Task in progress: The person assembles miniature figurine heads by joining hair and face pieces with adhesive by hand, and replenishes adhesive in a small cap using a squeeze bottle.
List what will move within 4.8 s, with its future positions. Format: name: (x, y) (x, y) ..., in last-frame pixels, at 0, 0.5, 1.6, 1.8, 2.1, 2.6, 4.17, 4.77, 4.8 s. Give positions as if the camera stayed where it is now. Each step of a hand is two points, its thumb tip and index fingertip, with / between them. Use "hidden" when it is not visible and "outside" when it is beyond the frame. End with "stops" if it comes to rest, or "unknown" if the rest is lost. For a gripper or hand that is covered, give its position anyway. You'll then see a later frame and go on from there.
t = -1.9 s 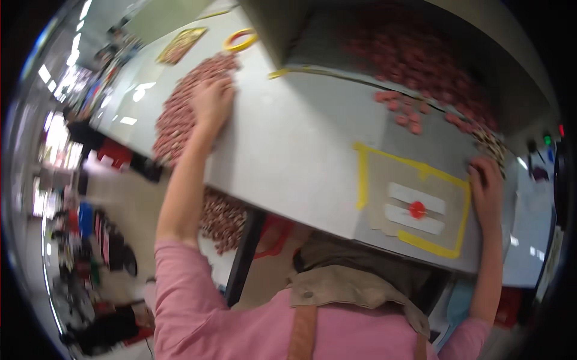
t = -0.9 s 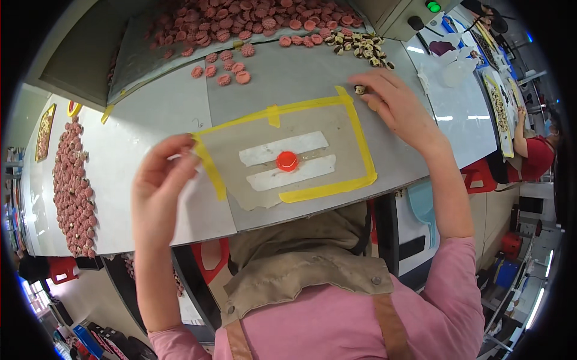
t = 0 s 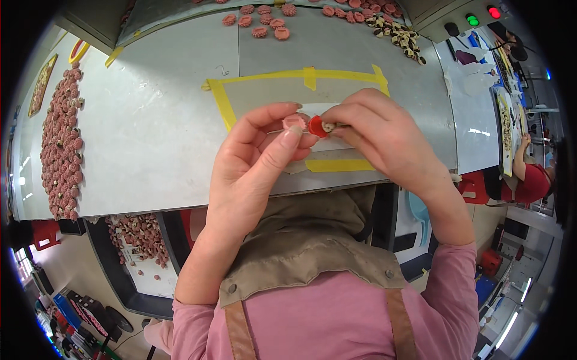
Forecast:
pink hair piece: (294, 122) (296, 125) (325, 150) (329, 155) (318, 156) hidden hidden hidden hidden
cream and brown face piece: (328, 127) (323, 127) (339, 156) (339, 157) (329, 156) hidden hidden hidden hidden
pink hair piece: (281, 33) (281, 33) (281, 33) (281, 33) (281, 33) (281, 33) (288, 126) (280, 125) (277, 126)
left hand: (292, 132)/(292, 104) (291, 134)/(295, 107) (325, 157)/(319, 117) (338, 172)/(323, 117) (330, 168)/(319, 117) (74, 92)/(72, 93) (272, 129)/(287, 104) (259, 125)/(280, 101) (259, 125)/(279, 101)
right hand: (345, 130)/(337, 117) (338, 134)/(333, 121) (329, 168)/(341, 137) (324, 164)/(337, 141) (328, 162)/(333, 140) (380, 146)/(383, 131) (387, 98)/(380, 81) (384, 102)/(381, 90) (383, 101)/(380, 90)

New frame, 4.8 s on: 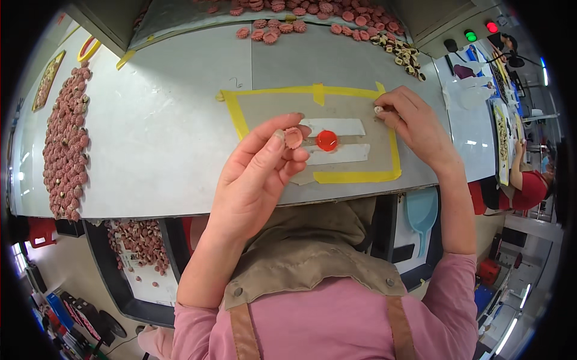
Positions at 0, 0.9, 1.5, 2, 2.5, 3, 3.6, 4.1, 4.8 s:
pink hair piece: (292, 138) (289, 141) (308, 142) (318, 146) (327, 158) (324, 163) (326, 166) hidden hidden
cream and brown face piece: (379, 110) (323, 139) (333, 132) (329, 146) (338, 162) (336, 165) (336, 172) (296, 158) hidden
left hand: (275, 136)/(293, 114) (266, 140)/(286, 118) (298, 149)/(304, 126) (315, 157)/(319, 131) (325, 169)/(320, 124) (335, 176)/(322, 126) (334, 183)/(313, 121) (288, 168)/(290, 135) (110, 69)/(109, 57)
right hand: (387, 116)/(384, 105) (334, 147)/(331, 131) (342, 143)/(338, 129) (335, 156)/(336, 137) (331, 169)/(337, 145) (332, 164)/(337, 151) (330, 172)/(337, 159) (328, 177)/(336, 158) (403, 131)/(396, 131)

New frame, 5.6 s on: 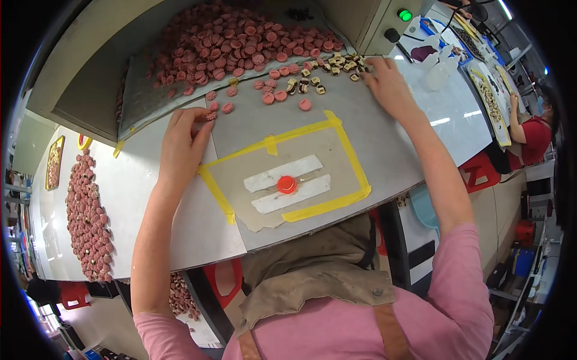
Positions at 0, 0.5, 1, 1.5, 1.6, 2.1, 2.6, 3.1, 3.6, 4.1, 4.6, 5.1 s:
pink hair piece: (210, 115) (185, 145) (236, 198) (248, 199) (247, 200) (240, 200) (246, 202) (264, 196) (267, 196) (280, 200) (292, 203) (304, 207)
cream and brown face piece: hidden hidden (333, 141) (328, 140) (329, 141) (304, 169) (283, 185) (294, 184) (274, 195) (285, 200) (307, 207) (311, 208)
left hand: (208, 125)/(205, 111) (183, 150)/(185, 141) (235, 203)/(236, 182) (234, 204)/(246, 178) (232, 207)/(245, 181) (227, 208)/(238, 181) (229, 209)/(241, 180) (251, 202)/(261, 179) (264, 204)/(265, 181) (278, 211)/(276, 191) (296, 213)/(295, 190) (318, 219)/(295, 181)
right hand: (360, 72)/(363, 60) (320, 87)/(314, 80) (340, 141)/(331, 132) (340, 145)/(330, 131) (340, 146)/(331, 133) (315, 170)/(307, 161) (296, 189)/(286, 180) (302, 191)/(292, 176) (284, 202)/(278, 185) (290, 209)/(290, 192) (308, 218)/(310, 193) (308, 212)/(309, 197)

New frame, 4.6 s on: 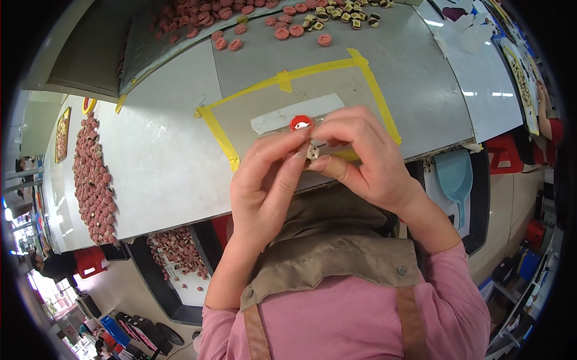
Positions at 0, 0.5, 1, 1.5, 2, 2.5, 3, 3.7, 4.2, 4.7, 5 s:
pink hair piece: (296, 148) (310, 153) (309, 144) hidden hidden hidden hidden hidden hidden hidden hidden
cream and brown face piece: (313, 152) (319, 155) (314, 150) (116, 119) hidden hidden hidden hidden hidden hidden hidden
translucent squeeze bottle: hidden hidden hidden hidden hidden (452, 11) (449, 14) outside outside stops
translucent squeeze bottle: hidden hidden hidden hidden hidden (479, 13) (479, 13) (479, 13) (473, 21) (468, 19) hidden
left hand: (299, 160)/(299, 130) (327, 169)/(301, 120) (316, 162)/(295, 118) (122, 103)/(119, 99) (114, 102)/(112, 100) (162, 84)/(162, 78) (154, 88)/(156, 84) (154, 92)/(156, 87) (158, 87)/(161, 83) stops
right hand: (314, 166)/(317, 135) (316, 160)/(316, 140) (320, 157)/(319, 135) (319, 155)/(320, 132) (332, 130)/(334, 111) (460, 33)/(473, 37) (438, 13)/(453, 17) outside/(435, 4) (461, 25)/(476, 31) (460, 25)/(473, 26) (447, 7)/(463, 11)

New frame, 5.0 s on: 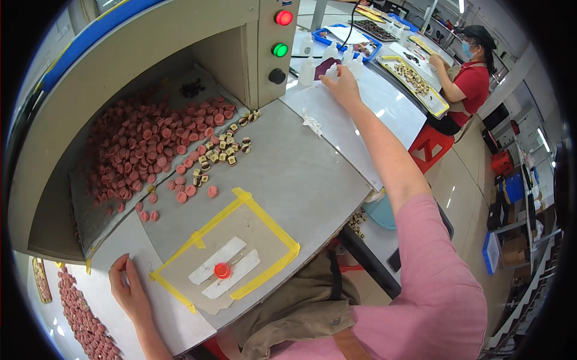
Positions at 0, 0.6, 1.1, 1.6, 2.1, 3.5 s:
small translucent squeeze bottle: (331, 73) (286, 154) (242, 243) (225, 268) (224, 270) (238, 238)
right hand: (319, 78)/(335, 68) (296, 151)/(292, 143) (265, 249)/(249, 229) (256, 264)/(237, 249) (258, 258)/(235, 249) (255, 248)/(242, 228)

